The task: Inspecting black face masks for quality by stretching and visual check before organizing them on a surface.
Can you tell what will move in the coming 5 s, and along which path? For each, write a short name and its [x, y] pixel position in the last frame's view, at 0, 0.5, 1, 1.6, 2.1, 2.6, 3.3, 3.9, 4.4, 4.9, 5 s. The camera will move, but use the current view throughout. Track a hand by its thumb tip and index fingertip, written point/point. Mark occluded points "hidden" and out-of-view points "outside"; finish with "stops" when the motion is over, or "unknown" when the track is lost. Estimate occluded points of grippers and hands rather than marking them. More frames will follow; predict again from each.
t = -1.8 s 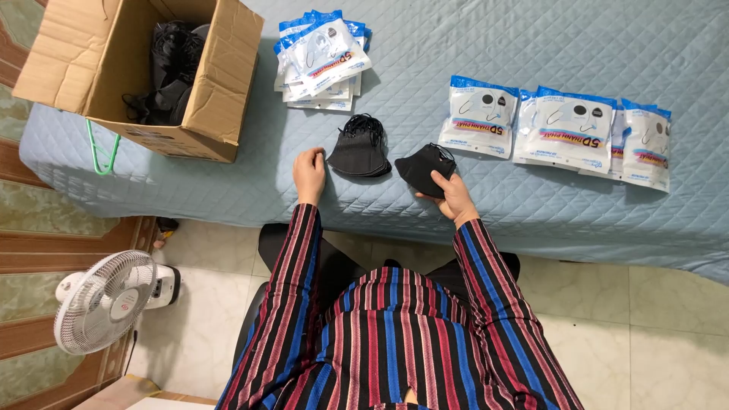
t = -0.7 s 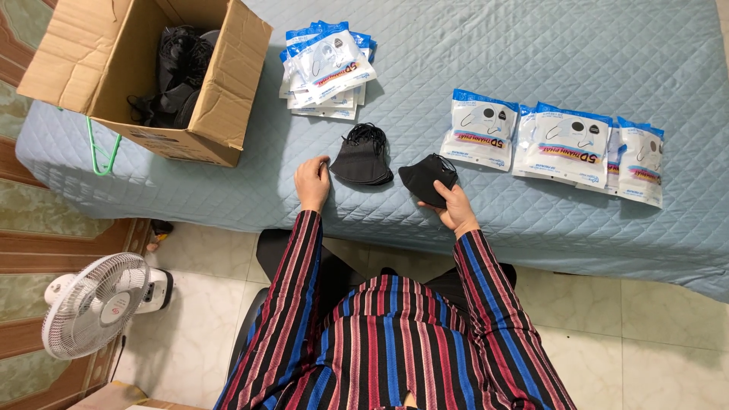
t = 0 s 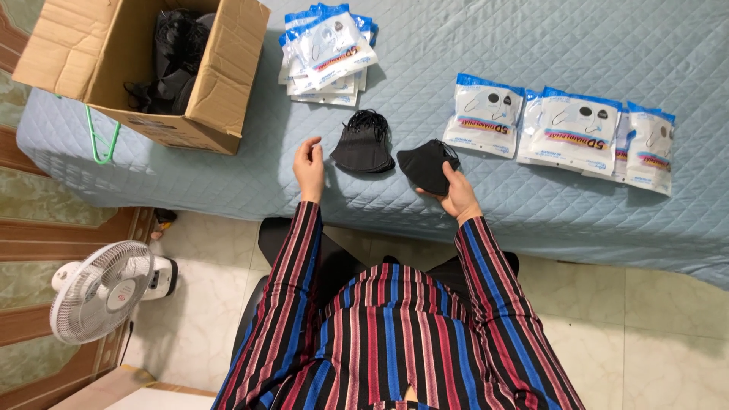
black face mask: [426, 165] [424, 169] [425, 169] [414, 165] [369, 128] [363, 145] stops
left hand: [319, 147]/[320, 137] [391, 156]/[389, 148] [403, 170]/[399, 155] [386, 159]/[389, 154] [342, 130]/[343, 122] [335, 150]/[336, 143] [335, 147]/[325, 138] [409, 172]/[406, 157] [403, 171]/[403, 160] [404, 172]/[408, 160] [404, 172]/[406, 165]
right hand: [443, 159]/[426, 162] [437, 167]/[428, 167] [435, 171]/[428, 165] [432, 171]/[426, 164] [433, 169]/[429, 158] [434, 171]/[434, 153] [434, 171]/[432, 155] [430, 175]/[429, 159] [435, 170]/[431, 165] stops

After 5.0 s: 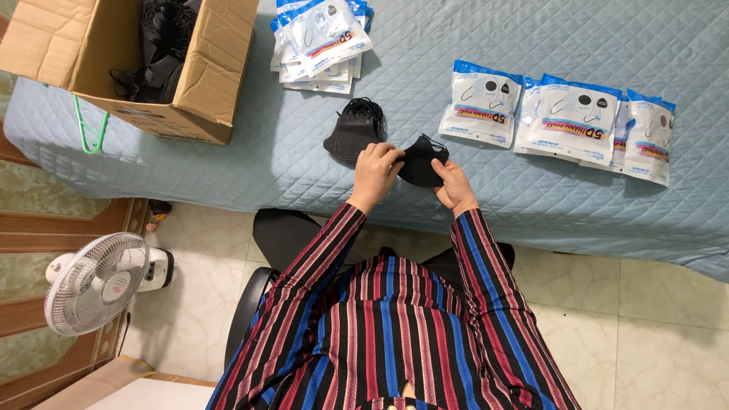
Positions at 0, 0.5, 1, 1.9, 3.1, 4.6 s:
black face mask: [421, 162] [414, 162] [377, 118] [355, 133] hidden hidden
black face mask: hidden hidden [415, 166] [414, 165] [391, 141] [364, 141]
left hand: [401, 162]/[402, 154] [395, 157]/[392, 154] [351, 118]/[353, 106] [328, 138]/[324, 131] [376, 134]/[377, 123] [355, 143]/[340, 131]

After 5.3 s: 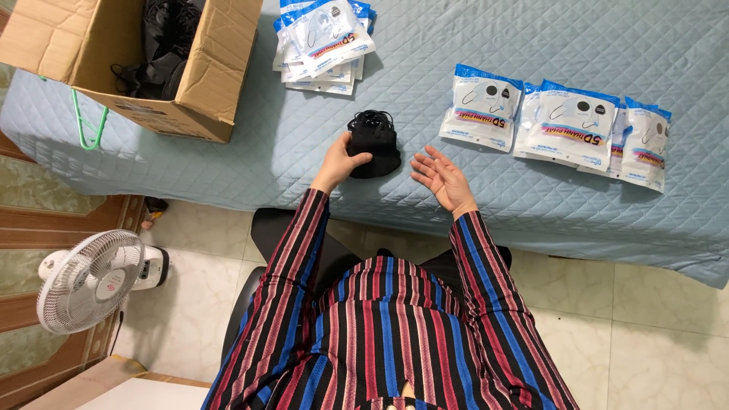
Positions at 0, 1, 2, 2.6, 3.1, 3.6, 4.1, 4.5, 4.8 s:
stack of black face masks: [374, 147] [409, 171] [399, 171] [400, 191] [387, 198] [384, 187] [384, 180] [372, 167] [322, 142]
left hand: [378, 155]/[364, 143] [415, 179]/[401, 153] [403, 174]/[384, 156] [419, 179]/[418, 152] [403, 200]/[399, 157] [397, 185]/[390, 163] [402, 181]/[388, 161] [388, 168]/[375, 158] [335, 140]/[320, 131]
right hand: [435, 159]/[426, 146] [417, 169]/[414, 165] [405, 163]/[407, 165] [397, 169]/[395, 165] [393, 178]/[388, 181] [388, 176]/[395, 151] [396, 161]/[394, 150] [394, 157]/[394, 150] [406, 155]/[410, 139]

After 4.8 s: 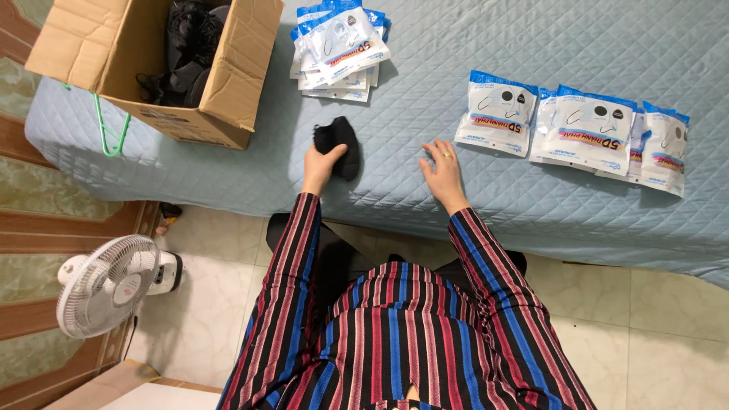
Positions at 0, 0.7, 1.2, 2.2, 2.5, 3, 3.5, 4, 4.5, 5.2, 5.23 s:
stack of black face masks: [338, 148] [334, 144] [336, 145] [337, 145] [337, 146] [353, 178] [375, 185] [385, 184] [395, 196] stops
white and blue mask pouch: [346, 43] [346, 43] [346, 43] [395, 71] [423, 97] [414, 145] [421, 150] [434, 155] [427, 155] stops
left hand: [349, 146]/[334, 137] [340, 143]/[329, 137] [340, 144]/[330, 138] [342, 145]/[330, 138] [341, 146]/[328, 137] [353, 176]/[349, 162] [375, 184]/[375, 167] [391, 182]/[382, 164] [406, 182]/[399, 171] [392, 181]/[389, 174] [392, 181]/[390, 176]
right hand: [420, 161]/[424, 145] [408, 155]/[416, 134] [374, 112]/[377, 83] [412, 87]/[405, 80] [449, 103]/[450, 90] [405, 158]/[406, 156] [399, 172]/[403, 172] [409, 169]/[414, 171] [404, 175]/[407, 164] [400, 179]/[405, 184] [399, 180]/[404, 184]

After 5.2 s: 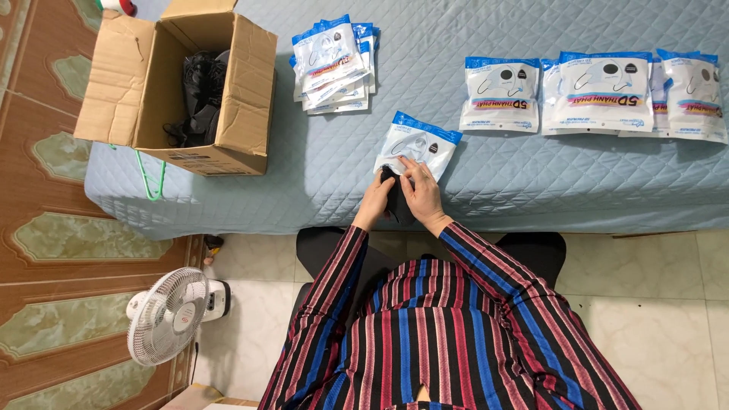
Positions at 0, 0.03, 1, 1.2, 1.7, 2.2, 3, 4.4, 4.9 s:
left hand: [393, 178]/[391, 173] [393, 179]/[392, 174] [398, 177]/[391, 167] [399, 179]/[390, 165] [397, 183]/[391, 168] [398, 189]/[397, 167] [394, 182]/[393, 163] [401, 179]/[395, 163] [410, 196]/[385, 165]
right hand: [399, 175]/[404, 179] [398, 175]/[404, 179] [394, 178]/[400, 180] [392, 183]/[398, 176] [400, 177]/[402, 166] [391, 171]/[396, 154] stops

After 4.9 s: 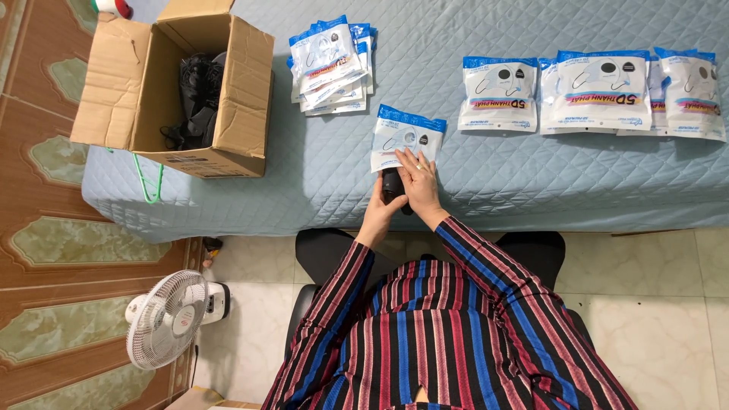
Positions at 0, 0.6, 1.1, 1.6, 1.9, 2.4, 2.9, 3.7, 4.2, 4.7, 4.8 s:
left hand: [408, 195]/[382, 165] [397, 175]/[390, 162] [399, 172]/[392, 162] [399, 174]/[396, 166] [400, 174]/[395, 161] [400, 173]/[394, 164] [407, 168]/[405, 161] [379, 168]/[374, 174] [390, 172]/[387, 176] [396, 177]/[398, 181] [383, 171]/[385, 171]
right hand: [397, 166]/[395, 149] [390, 174]/[387, 156] [388, 174]/[384, 156] [388, 179]/[383, 160] [388, 183]/[382, 164] [395, 179]/[406, 152] [413, 164]/[412, 166] [416, 166]/[417, 166] [430, 155]/[420, 160] [426, 163]/[427, 167] [428, 162]/[430, 166]

